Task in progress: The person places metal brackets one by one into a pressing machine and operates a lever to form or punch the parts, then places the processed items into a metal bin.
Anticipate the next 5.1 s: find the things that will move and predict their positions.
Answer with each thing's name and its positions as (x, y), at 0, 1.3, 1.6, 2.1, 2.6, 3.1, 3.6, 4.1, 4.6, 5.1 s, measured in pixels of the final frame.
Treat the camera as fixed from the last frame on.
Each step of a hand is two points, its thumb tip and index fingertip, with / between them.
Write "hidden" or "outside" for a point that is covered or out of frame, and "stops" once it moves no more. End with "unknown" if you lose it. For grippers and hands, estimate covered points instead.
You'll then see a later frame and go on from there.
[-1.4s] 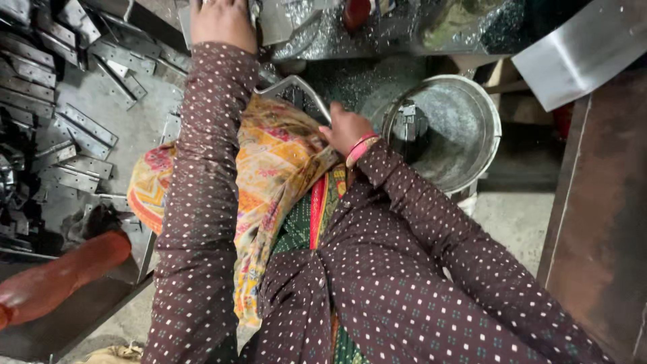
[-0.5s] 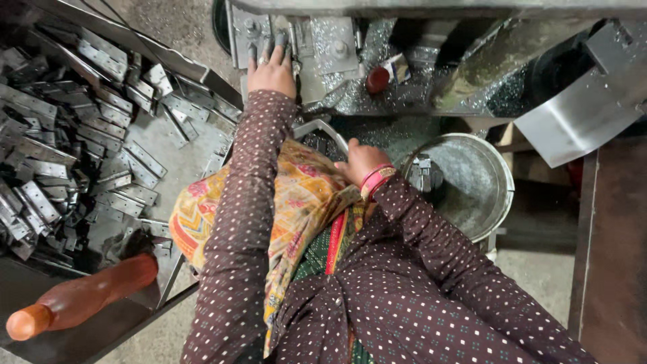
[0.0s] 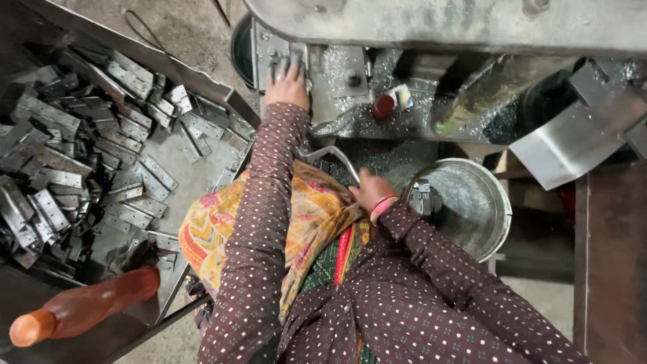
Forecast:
steel hinge bracket: (303, 65) hidden hidden hidden hidden hidden hidden hidden (317, 114) (304, 94)
left hand: (298, 83)/(299, 68) (303, 125)/(294, 105) (328, 141)/(321, 118) (289, 246)/(286, 219) (293, 310)/(305, 283) (292, 285)/(304, 269) (259, 232)/(272, 217) (260, 234)/(270, 218) (262, 222)/(261, 205) (304, 123)/(299, 107)
right hand: (351, 185)/(363, 176) (350, 184)/(369, 171) (371, 166)/(367, 176) (380, 210)/(366, 196) (427, 272)/(434, 268) (410, 249)/(414, 245) (419, 268)/(423, 267) (415, 267)/(418, 264) (408, 179)/(404, 173) (327, 163)/(348, 150)

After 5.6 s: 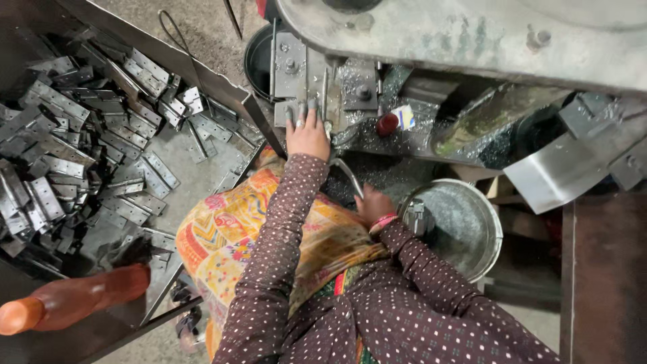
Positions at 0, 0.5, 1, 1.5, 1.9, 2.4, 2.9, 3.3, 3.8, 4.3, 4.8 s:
steel hinge bracket: (322, 96) (317, 80) (319, 77) (316, 65) stops
steel hinge bracket: (157, 174) (157, 174) (157, 174) (157, 174) (157, 174) (157, 174) (136, 180) (144, 181) (155, 183) (170, 184) (305, 116)
left hand: (322, 129)/(316, 112) (322, 112)/(315, 98) (322, 109)/(319, 94) (316, 95)/(315, 85) (319, 100)/(316, 95) (171, 190)/(163, 187) (157, 184)/(146, 177) (186, 192)/(183, 194) (156, 196)/(146, 197) (146, 192)/(134, 187) (302, 139)/(285, 121)
right hand: (355, 195)/(365, 190) (353, 191)/(365, 184) (352, 186)/(366, 177) (351, 180)/(367, 168) (356, 195)/(369, 186) (356, 197)/(372, 183) (358, 199)/(374, 185) (359, 196)/(375, 185) (355, 199)/(372, 188) (353, 197)/(369, 187) (349, 196)/(365, 186)

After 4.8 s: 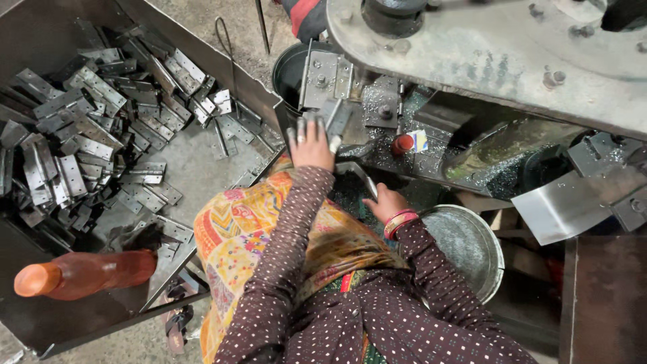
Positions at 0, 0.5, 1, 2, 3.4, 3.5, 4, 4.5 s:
steel hinge bracket: (336, 117) (343, 110) (344, 111) (350, 90) (349, 120) (354, 125) (348, 122) (351, 110)
left hand: (330, 138)/(317, 119) (348, 136)/(345, 122) (352, 141)/(345, 126) (348, 122)/(346, 109) (349, 148)/(348, 138) (351, 136)/(348, 126) (330, 128)/(326, 110) (347, 136)/(344, 123)

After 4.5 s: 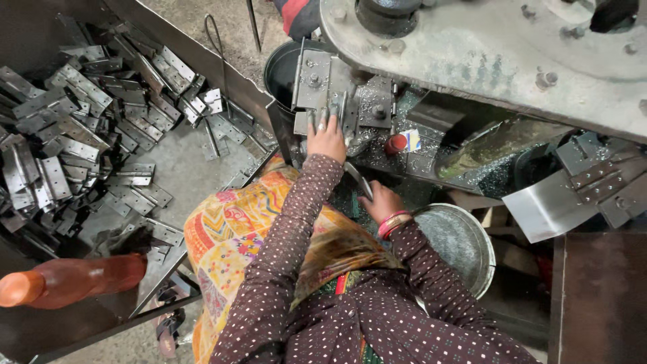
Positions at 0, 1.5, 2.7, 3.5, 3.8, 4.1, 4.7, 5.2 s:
steel hinge bracket: (343, 109) (342, 93) (345, 78) (346, 87) stops
steel hinge bracket: (133, 174) (133, 174) hidden (96, 208) (96, 214) (99, 245) (117, 239) (262, 142)
left hand: (339, 136)/(335, 123) (341, 133)/(335, 117) (339, 112)/(339, 111) (163, 191)/(146, 185) (162, 199)/(158, 196) (159, 228)/(137, 224) (153, 232)/(130, 231) (270, 144)/(266, 123)
right hand: (360, 200)/(372, 188) (361, 211)/(374, 205) (363, 210)/(376, 205) (365, 214)/(383, 204) stops

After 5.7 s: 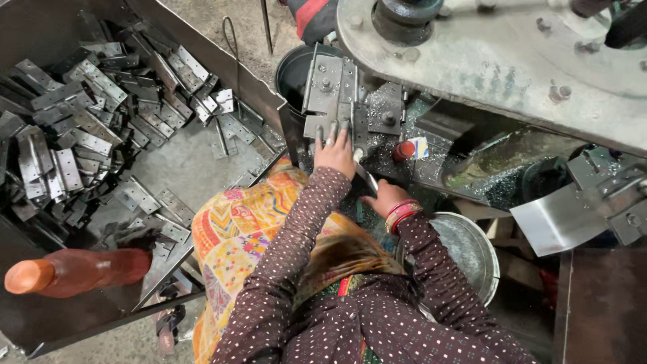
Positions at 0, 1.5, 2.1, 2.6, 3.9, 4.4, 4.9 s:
steel hinge bracket: (344, 123) (348, 100) (350, 93) (347, 80) (349, 113) (356, 125) (340, 114)
left hand: (353, 156)/(346, 134) (350, 132)/(345, 116) (350, 128)/(348, 113) (347, 111)/(345, 100) (343, 147)/(344, 134) (351, 138)/(345, 121) (327, 127)/(316, 100)

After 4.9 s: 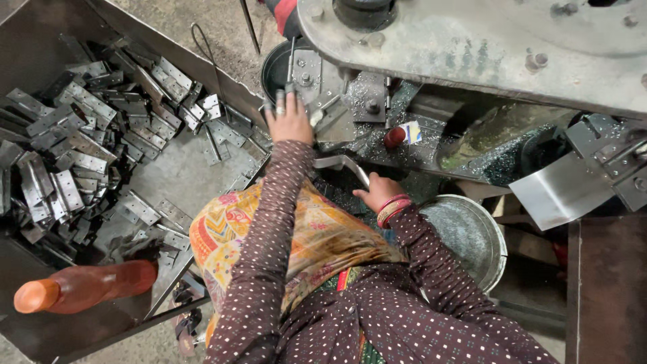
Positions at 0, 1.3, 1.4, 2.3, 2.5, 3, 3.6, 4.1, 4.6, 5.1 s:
steel hinge bracket: (328, 109) (334, 100) (331, 99) (336, 87) (336, 85) (335, 77) (331, 83) stops
steel hinge bracket: hidden hidden hidden hidden hidden hidden hidden (55, 205) (97, 185) (303, 143)
left hand: (314, 123)/(301, 97) (332, 124)/(329, 112) (332, 125)/(329, 114) (336, 119)/(333, 106) (340, 122)/(333, 108) (333, 109)/(333, 99) (194, 168)/(190, 161) (94, 199)/(64, 186) (116, 193)/(113, 186) (307, 167)/(309, 151)
right hand: (355, 193)/(373, 185) (357, 201)/(371, 195) (357, 205)/(371, 199) (358, 198)/(373, 190) (357, 205)/(370, 203) (356, 206)/(369, 203) (360, 205)/(377, 194) (357, 209)/(372, 201) (360, 201)/(377, 195) (356, 200)/(373, 194)

